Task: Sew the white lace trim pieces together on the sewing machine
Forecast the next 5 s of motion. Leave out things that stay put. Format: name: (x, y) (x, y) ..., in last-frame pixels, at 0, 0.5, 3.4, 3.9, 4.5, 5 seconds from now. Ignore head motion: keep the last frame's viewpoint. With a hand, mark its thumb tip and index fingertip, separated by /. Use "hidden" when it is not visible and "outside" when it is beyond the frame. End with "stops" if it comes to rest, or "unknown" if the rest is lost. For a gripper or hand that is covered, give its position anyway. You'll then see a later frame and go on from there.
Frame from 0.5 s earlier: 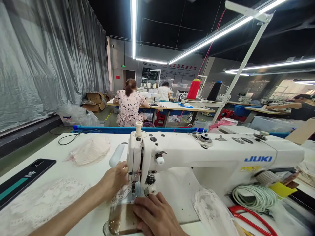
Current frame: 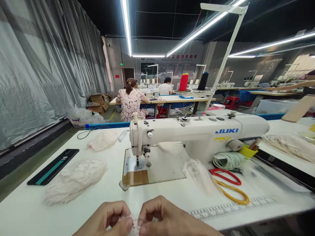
white lace piece: (134, 228) outside outside outside outside outside
left hand: (136, 215)/(129, 229) outside outside outside outside unknown
right hand: outside/(139, 232) outside outside outside outside outside

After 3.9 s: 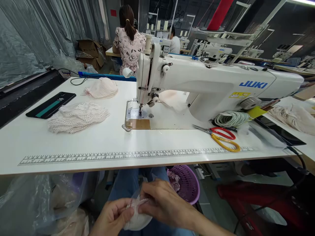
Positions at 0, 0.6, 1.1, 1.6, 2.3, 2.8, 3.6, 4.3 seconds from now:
white lace piece: (137, 215) (142, 226) (138, 227) (131, 224) (130, 224) (124, 231) (124, 234) (132, 227)
left hand: (136, 207)/(142, 206) (142, 221)/(142, 221) unknown
right hand: (140, 211)/(144, 204) (147, 217)/(149, 216) outside/(135, 217) (140, 234)/(138, 225) (137, 225)/(136, 224) (140, 231)/(137, 224) (140, 234)/(135, 228) (147, 228)/(144, 224)

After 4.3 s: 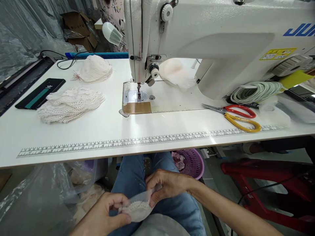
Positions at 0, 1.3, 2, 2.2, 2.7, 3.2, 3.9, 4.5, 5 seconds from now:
left hand: (130, 217)/(128, 213) (133, 206)/(129, 214) (132, 206)/(136, 208) unknown
right hand: (151, 212)/(148, 206) (147, 215)/(145, 204) (149, 220)/(148, 207) (153, 219)/(148, 209) (150, 220)/(148, 208) (151, 214)/(148, 207) (151, 217)/(146, 206) (148, 220)/(145, 206) (148, 213)/(147, 204)

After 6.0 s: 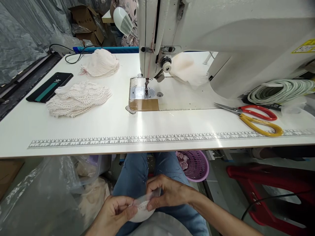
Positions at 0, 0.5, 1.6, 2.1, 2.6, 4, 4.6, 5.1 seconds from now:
white lace piece: (143, 208) (142, 209) (143, 210) (133, 197) (145, 156) (155, 199) (161, 195) (163, 194)
white lace piece: hidden hidden hidden hidden (99, 112) (102, 100) stops
right hand: (150, 218)/(149, 206) (152, 222)/(148, 204) (152, 214)/(149, 202) (162, 186)/(161, 185) (177, 171)/(170, 169) (163, 196)/(159, 188) (180, 185)/(178, 190) (179, 192)/(174, 192)

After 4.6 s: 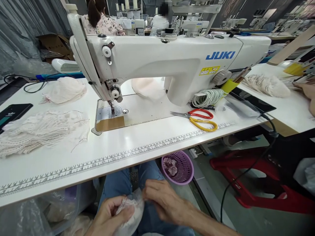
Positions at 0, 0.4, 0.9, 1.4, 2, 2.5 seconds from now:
white lace piece: (130, 213) (131, 212) (132, 210) (131, 220) (129, 222) (130, 223)
left hand: (135, 206)/(133, 215) (138, 203)/(140, 209) (136, 204)/(138, 207) unknown
right hand: (150, 196)/(148, 202) (146, 204)/(142, 205) (173, 172)/(167, 175) (143, 219)/(142, 215) (145, 230)/(141, 220) (141, 225)/(138, 223)

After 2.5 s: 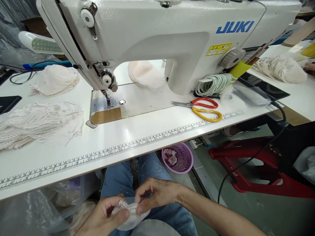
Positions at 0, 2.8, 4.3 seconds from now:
white lace piece: (129, 214) (99, 112) (91, 108)
right hand: (139, 217)/(137, 214) (111, 108)/(108, 103) (106, 108)/(113, 108)

